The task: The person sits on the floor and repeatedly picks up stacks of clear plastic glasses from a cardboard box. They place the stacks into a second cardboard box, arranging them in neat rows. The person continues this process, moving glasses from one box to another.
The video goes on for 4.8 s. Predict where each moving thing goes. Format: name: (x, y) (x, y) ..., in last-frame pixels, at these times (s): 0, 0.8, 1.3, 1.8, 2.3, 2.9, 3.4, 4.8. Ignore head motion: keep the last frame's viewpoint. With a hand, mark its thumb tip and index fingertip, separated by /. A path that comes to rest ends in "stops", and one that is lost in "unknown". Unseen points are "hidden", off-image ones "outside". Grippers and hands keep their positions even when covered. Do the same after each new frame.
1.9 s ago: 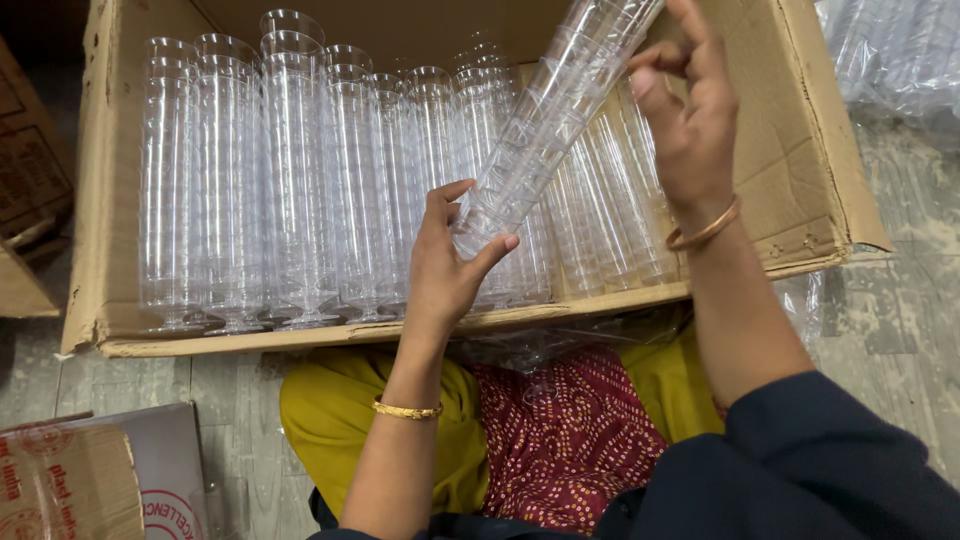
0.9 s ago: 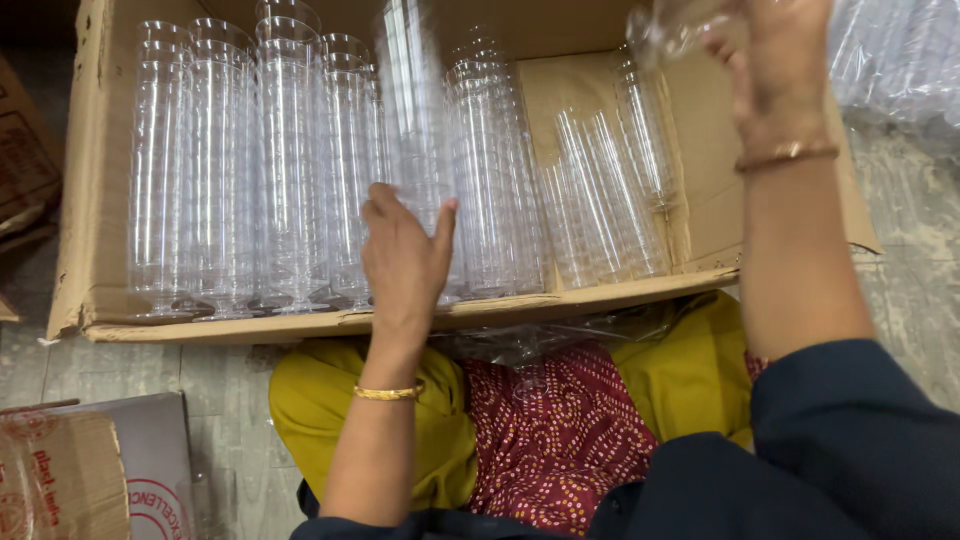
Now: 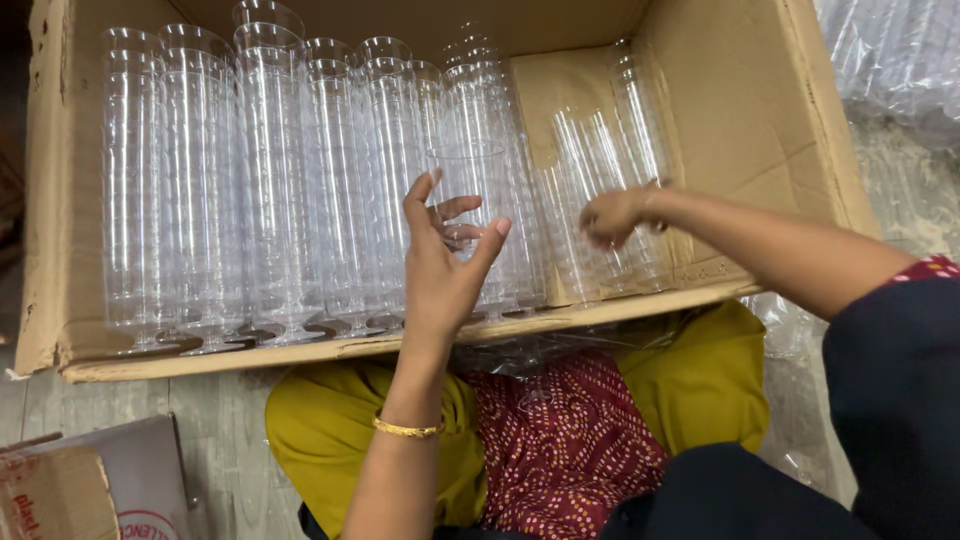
single clear plastic glass: (465, 195) (451, 192) (447, 192) (438, 200) (469, 221) (509, 231) (491, 238) (481, 240)
tall stack of clear plastic glasses: (495, 150) (495, 150) (491, 149) (542, 142) (554, 128) (540, 115) (547, 126) (506, 140)
left hand: (506, 223)/(438, 176) (492, 210)/(424, 154) (494, 210)/(419, 155) (472, 207)/(413, 168) (509, 238)/(446, 194) (550, 287)/(512, 219) (531, 267)/(486, 210) (522, 251)/(461, 184)
right hand: (587, 234)/(582, 233) (530, 244)/(535, 240) (529, 241)/(525, 244) (565, 228)/(607, 190) (602, 236)/(641, 172) (513, 162)/(528, 69) (535, 183)/(532, 103) (517, 248)/(544, 185)

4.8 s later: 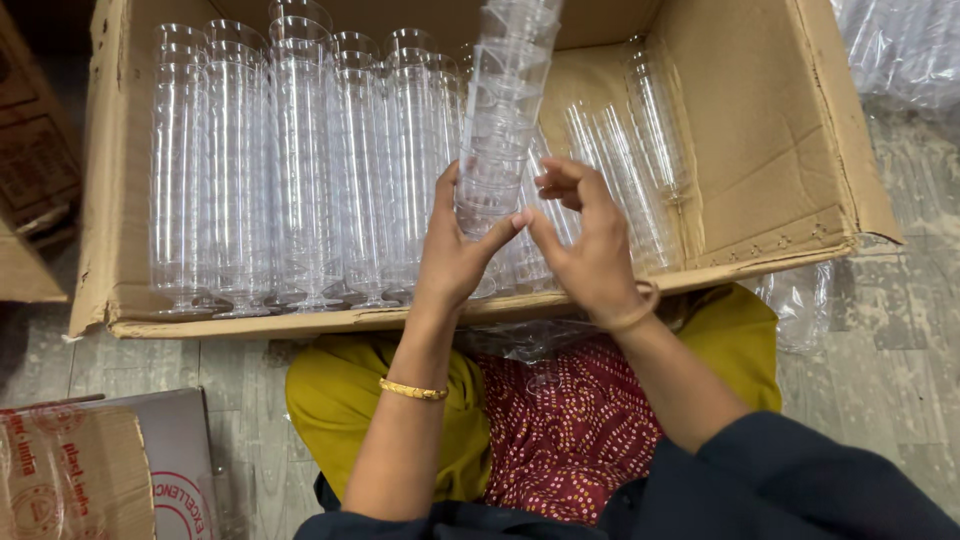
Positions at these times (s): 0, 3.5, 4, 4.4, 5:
tall stack of clear plastic glasses: (507, 105) (441, 95) (311, 125) (279, 108) (387, 144)
short stack of clear plastic glasses: hidden outside (569, 119) (552, 132) (550, 139)
left hand: (525, 219)/(470, 159) (500, 200)/(428, 153) (388, 214)/(287, 169) (370, 207)/(278, 187) (417, 213)/(334, 176)
right hand: (520, 215)/(547, 155) outside (541, 216)/(583, 161) (539, 223)/(572, 165) (537, 221)/(568, 166)

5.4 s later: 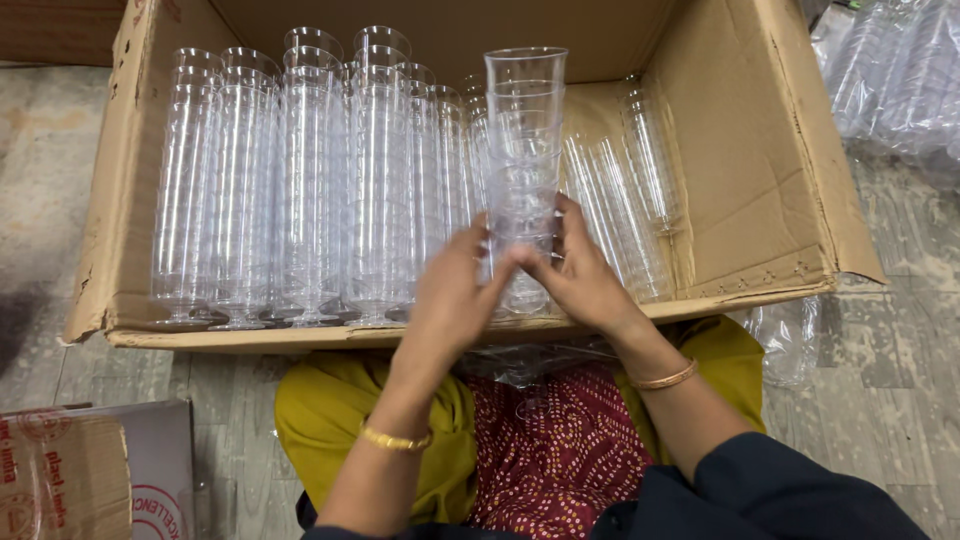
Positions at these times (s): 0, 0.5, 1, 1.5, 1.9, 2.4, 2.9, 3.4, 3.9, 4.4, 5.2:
short stack of clear plastic glasses: (523, 165) (465, 157) (472, 153) (481, 150) (480, 149) (487, 150) (483, 147) (408, 109) (418, 99) (432, 37) (489, 37)
stack of clear plastic glasses: (511, 198) (511, 198) (511, 198) (511, 208) (585, 168) (634, 185) (652, 183) stops
stack of clear plastic glasses: hidden hidden hidden hidden hidden (538, 221) (545, 219) (508, 217) (502, 241) (434, 177) (441, 168)
left hand: (525, 252)/(470, 207) (497, 238)/(444, 194) (494, 238)/(448, 200) (500, 238)/(455, 200) (495, 239)/(452, 199) (497, 242)/(453, 204) (495, 236)/(454, 198) (447, 217)/(428, 186) (502, 227)/(457, 167) (501, 247)/(458, 182) (499, 256)/(443, 175)
right hand: (516, 254)/(542, 193) (564, 199)/(552, 183) (526, 273)/(537, 218) (517, 259)/(536, 219) (589, 237)/(628, 185) (577, 269)/(612, 270) (555, 273)/(603, 235) (589, 270)/(568, 214) (546, 289)/(544, 223) (490, 230)/(478, 168) (496, 261)/(492, 201)

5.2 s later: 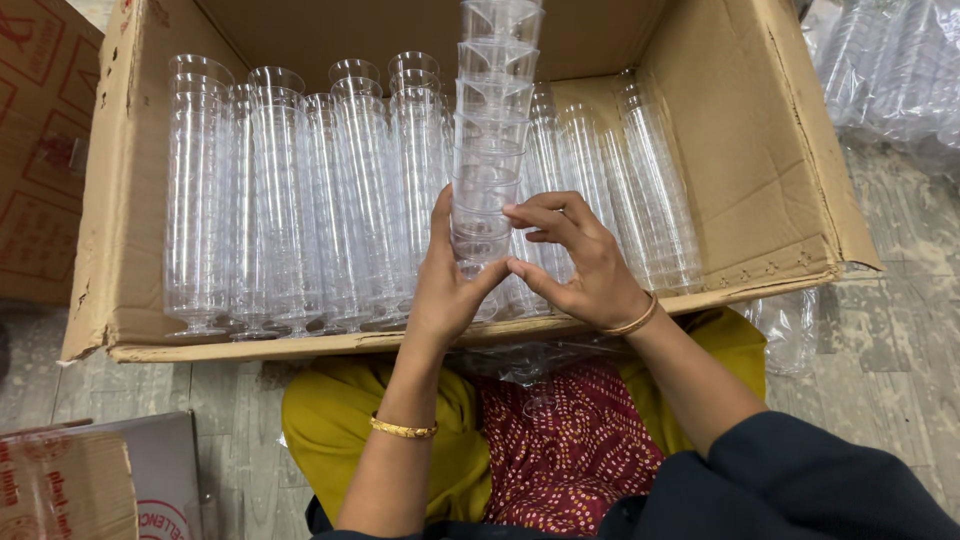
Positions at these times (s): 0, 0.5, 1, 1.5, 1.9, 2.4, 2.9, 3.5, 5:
short stack of clear plastic glasses: (499, 45) (525, 42) (567, 37) (603, 31) (617, 54) (615, 95) (686, 108) (605, 162) (438, 190)
stack of clear plastic glasses: (486, 187) (493, 188) (510, 178) (498, 162) (466, 180) (453, 207) (296, 146) (233, 173) (219, 189)
left hand: (513, 262)/(453, 182) (517, 267)/(456, 193) (522, 274)/(463, 197) (491, 272)/(434, 185) (405, 280)/(362, 215) (384, 292)/(349, 229) (341, 243)/(252, 208) (268, 263)/(206, 223) (459, 236)/(413, 199)
right hand: (512, 268)/(509, 209) (518, 254)/(520, 226) (547, 185)/(567, 113) (602, 151)/(655, 59) (635, 110)/(649, 66) (608, 117)/(610, 97) (661, 137)/(745, 96) (561, 205)/(622, 139) (577, 223)/(579, 205)

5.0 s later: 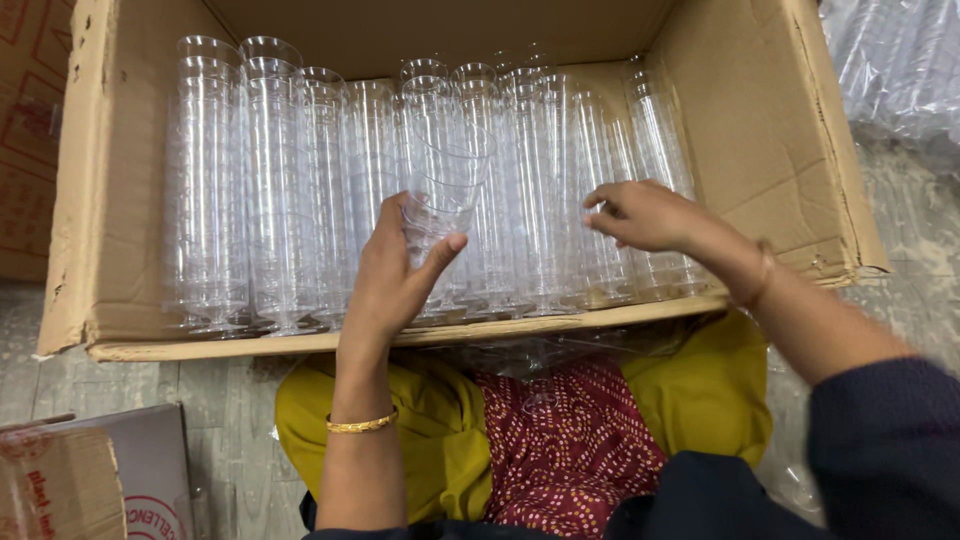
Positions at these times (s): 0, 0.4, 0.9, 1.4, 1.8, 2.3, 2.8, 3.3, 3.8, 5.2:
stack of clear plastic glasses: (552, 195) (542, 189) (645, 190) (639, 172) stops
stack of clear plastic glasses: hidden hidden (551, 193) (544, 187) (590, 172) (694, 177) (660, 146) stops
short stack of clear plastic glasses: (600, 187) (600, 187) (600, 187) (600, 187) (600, 187) (600, 187) (600, 187) (589, 194) (582, 200) (587, 171)
right hand: (587, 223)/(589, 202) (549, 252)/(570, 201) (638, 254)/(680, 227) (533, 262)/(570, 218) (603, 246)/(636, 201) (674, 221)/(712, 218) (540, 153)/(546, 99) (531, 144)/(551, 110) (567, 91)/(601, 99) (568, 223)/(596, 237)

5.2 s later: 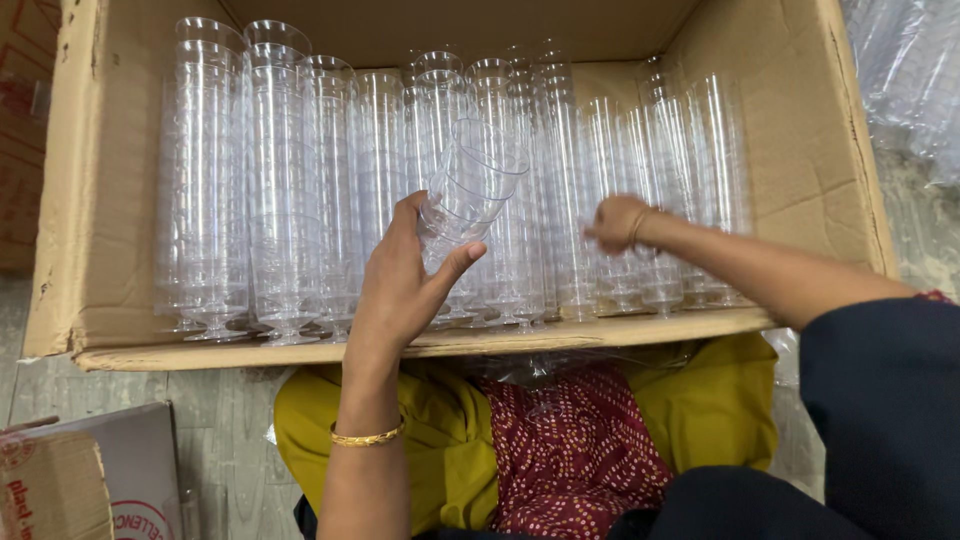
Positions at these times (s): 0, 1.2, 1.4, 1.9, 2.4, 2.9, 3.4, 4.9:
short stack of clear plastic glasses: (470, 187) (327, 169) (338, 171) (345, 193) (358, 180) (363, 170) (439, 208) (485, 231)
tall stack of clear plastic glasses: (564, 177) (564, 177) (564, 177) (564, 177) (555, 171) (560, 169) (672, 200) (593, 113)
left hand: (486, 247)/(423, 198) (382, 227)/(328, 182) (392, 226)/(339, 180) (397, 230)/(344, 185) (406, 226)/(350, 181) (413, 227)/(356, 180) (481, 268)/(421, 210) (508, 275)/(449, 207)
right hand: (580, 231)/(608, 246) (470, 242)/(465, 193) (566, 242)/(568, 226) (577, 265)/(587, 256) (553, 260)/(586, 239) (570, 245)/(614, 201) (618, 193)/(657, 86) (470, 265)/(532, 136)

